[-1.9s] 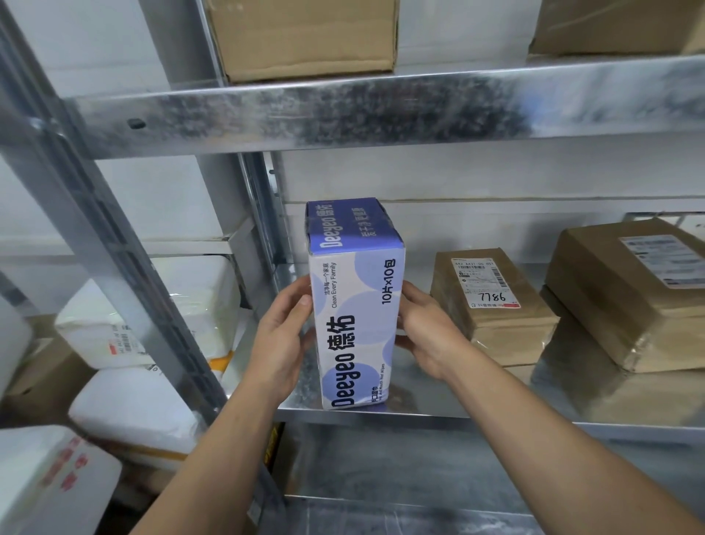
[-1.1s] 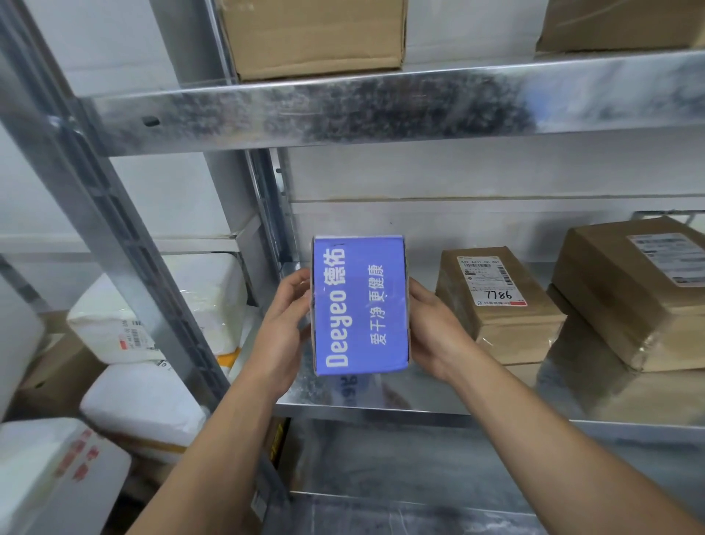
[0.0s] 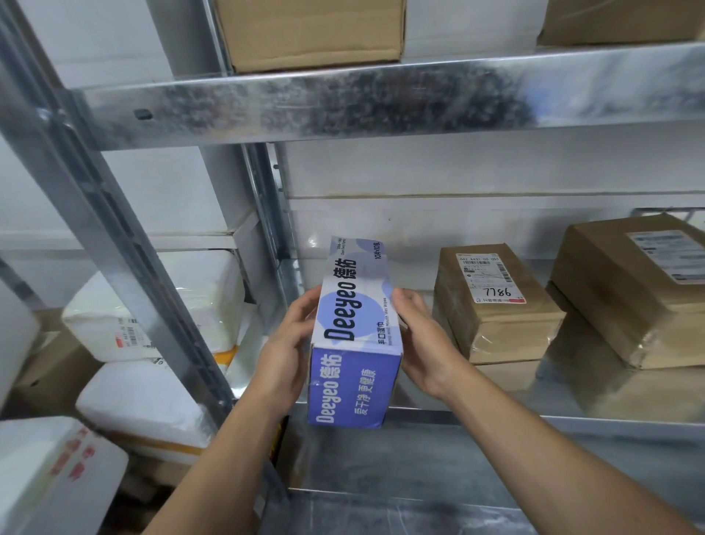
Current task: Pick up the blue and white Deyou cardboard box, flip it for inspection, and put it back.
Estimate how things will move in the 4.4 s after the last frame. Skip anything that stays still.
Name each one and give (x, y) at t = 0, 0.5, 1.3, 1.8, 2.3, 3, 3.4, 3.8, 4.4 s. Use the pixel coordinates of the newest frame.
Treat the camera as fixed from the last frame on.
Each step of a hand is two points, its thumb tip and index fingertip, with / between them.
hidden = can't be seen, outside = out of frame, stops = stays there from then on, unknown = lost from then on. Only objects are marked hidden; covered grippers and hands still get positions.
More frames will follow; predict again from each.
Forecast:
blue and white Deeyeo box: (356, 331) (369, 311) (350, 311) (349, 325) (348, 325) (347, 326) (346, 315) (342, 294) (345, 293)
left hand: (327, 317)/(329, 292) (312, 319)/(322, 317) (302, 302)/(306, 301) (321, 312)/(318, 304) (324, 317)/(324, 316) (323, 319)/(324, 315) (320, 315)/(318, 310) (310, 311)/(306, 298) (273, 261)/(304, 279)
right hand: (384, 291)/(384, 302) (404, 292)/(392, 293) (393, 297)/(379, 294) (370, 315)/(369, 326) (367, 315)/(373, 320) (367, 314)/(372, 316) (368, 316)/(375, 317) (360, 301)/(372, 300) (405, 238)/(384, 269)

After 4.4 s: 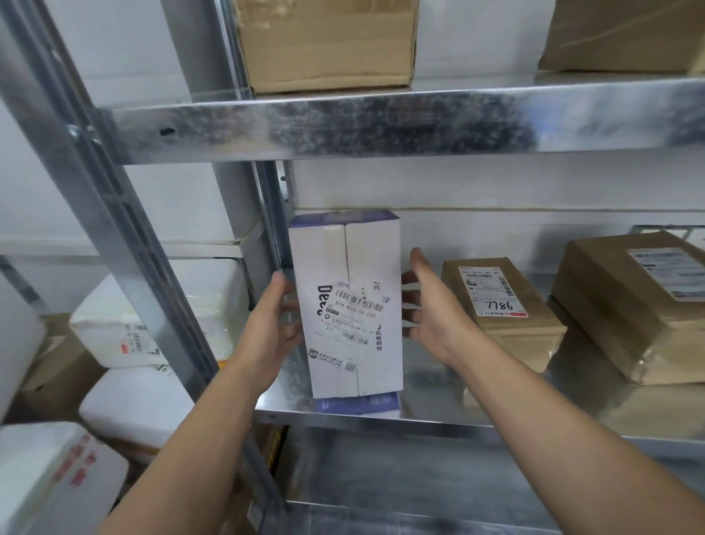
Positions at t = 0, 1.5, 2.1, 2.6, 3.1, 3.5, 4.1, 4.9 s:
blue and white Deeyeo box: (349, 304) (349, 298) (351, 288) (346, 335) (351, 345) (353, 349) (354, 349) (350, 339)
left hand: (280, 272)/(309, 289) (309, 253)/(323, 270) (296, 278)/(318, 283) (303, 324)/(318, 311) (330, 333)/(314, 330) (334, 342)/(331, 338) (335, 340)/(329, 336) (315, 326)/(318, 322)
right hand: (409, 251)/(388, 281) (374, 253)/(370, 277) (404, 239)/(390, 271) (389, 314)/(392, 311) (365, 324)/(367, 313) (369, 334)/(369, 323) (373, 336)/(368, 328) (384, 329)/(378, 308)

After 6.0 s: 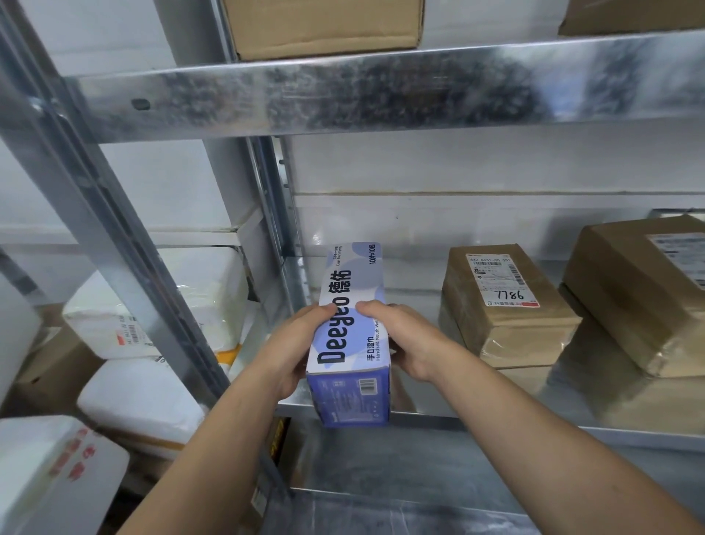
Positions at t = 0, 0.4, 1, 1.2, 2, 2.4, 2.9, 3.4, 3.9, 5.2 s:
blue and white Deeyeo box: (350, 334) (350, 335) (351, 334) (352, 331) (352, 298) (349, 298) (344, 305) stops
left hand: (337, 308)/(340, 314) (339, 309)/(341, 314) (338, 308)/(342, 313) (338, 306)/(341, 311) (322, 296)/(326, 284) (298, 274)/(319, 288) (292, 258)/(322, 285) (311, 263)/(334, 286) (315, 215)/(334, 262) (323, 242)/(329, 262)
right hand: (352, 308)/(349, 317) (355, 311)/(349, 319) (355, 310)/(350, 318) (356, 307)/(352, 314) (373, 270)/(362, 279) (385, 252)/(365, 270) (393, 245)/(375, 275) (388, 237)/(368, 260) (342, 232)/(346, 265) (342, 246)/(344, 268)

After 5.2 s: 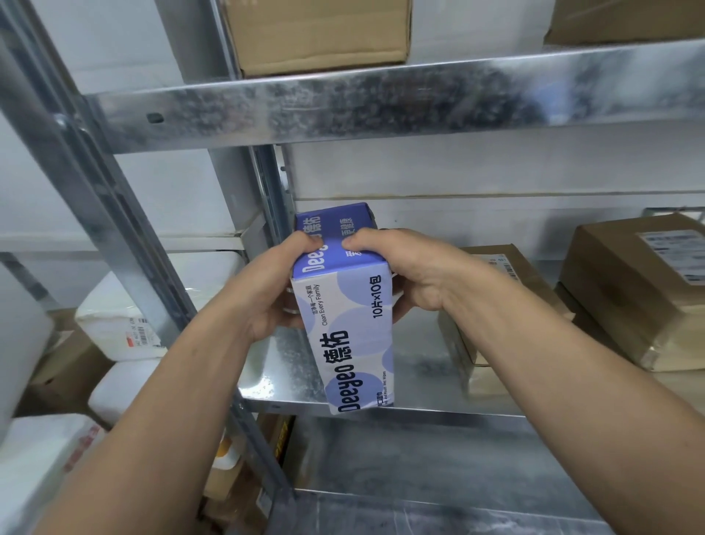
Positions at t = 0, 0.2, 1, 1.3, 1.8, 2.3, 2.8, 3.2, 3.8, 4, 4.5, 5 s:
blue and white Deeyeo box: (347, 304) (347, 301) (345, 305) (346, 316) (347, 323) (345, 324) (345, 324) (348, 324) (355, 318) (348, 318) (337, 322) (332, 316)
left hand: (323, 244)/(329, 263) (327, 240)/(332, 260) (321, 315)/(314, 275) (305, 277)/(329, 283) (324, 305)/(328, 306) (336, 316)/(335, 308) (337, 320)/(336, 310) (324, 299)/(337, 308) (312, 325)/(327, 337) (306, 323)/(321, 332) (303, 303)/(318, 313) (302, 294)/(316, 308)
right hand: (340, 247)/(343, 269) (343, 247)/(344, 265) (378, 231)/(375, 245) (367, 263)/(373, 265) (361, 302)/(363, 281) (347, 308)/(356, 299) (347, 312)/(349, 299) (353, 309)/(354, 297) (386, 311)/(377, 300) (386, 314)/(392, 293) (367, 317)/(357, 320) (352, 311)/(348, 314)

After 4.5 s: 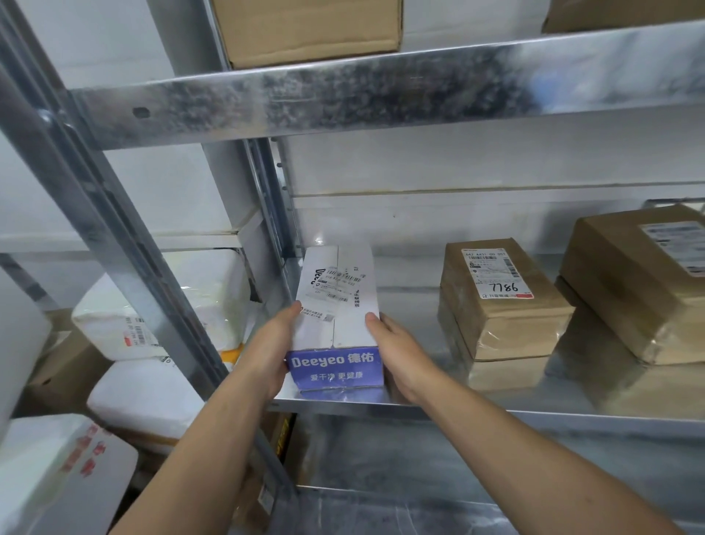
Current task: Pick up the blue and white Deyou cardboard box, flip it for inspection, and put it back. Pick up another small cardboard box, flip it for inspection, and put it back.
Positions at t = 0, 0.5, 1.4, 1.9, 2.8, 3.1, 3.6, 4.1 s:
small brown cardboard box labeled 7786: (506, 297) (506, 297) (506, 297) (508, 297) (504, 313) (503, 310) (495, 300) (486, 297)
left hand: (301, 300)/(316, 309) (300, 291)/(314, 304) (480, 286)/(492, 288) (481, 290)/(512, 296) (480, 303)/(497, 305) (473, 299)/(489, 299) (456, 297)/(463, 284) (440, 280)/(450, 277)
right hand: (365, 313)/(356, 317) (350, 308)/(347, 310) (580, 256)/(562, 259) (547, 287)/(517, 297) (541, 300)/(515, 320) (546, 301)/(520, 320) (538, 298)/(515, 299) (548, 277)/(528, 286)

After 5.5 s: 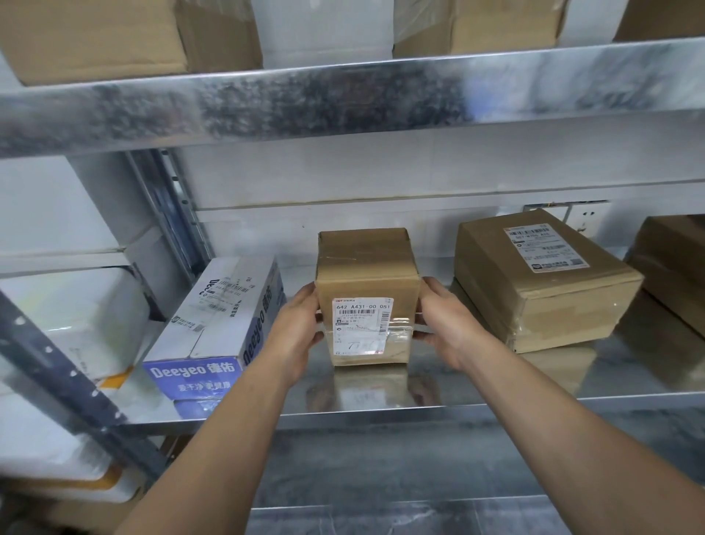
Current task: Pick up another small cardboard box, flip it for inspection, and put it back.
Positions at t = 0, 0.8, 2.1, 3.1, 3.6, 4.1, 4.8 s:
small brown cardboard box labeled 7786: (368, 297) (363, 289) (363, 292) (368, 309) (370, 315) (366, 300) (361, 306)
left hand: (323, 287)/(337, 283) (315, 265)/(327, 266) (303, 279)/(312, 273) (326, 290)/(334, 276) (329, 297)/(338, 287) (319, 286)/(332, 280) (321, 280)/(327, 278)
right hand: (406, 272)/(396, 282) (415, 248)/(402, 261) (413, 303)/(408, 271) (396, 295)/(377, 297) (397, 299)/(377, 300) (398, 289)/(383, 283) (398, 273)/(386, 283)

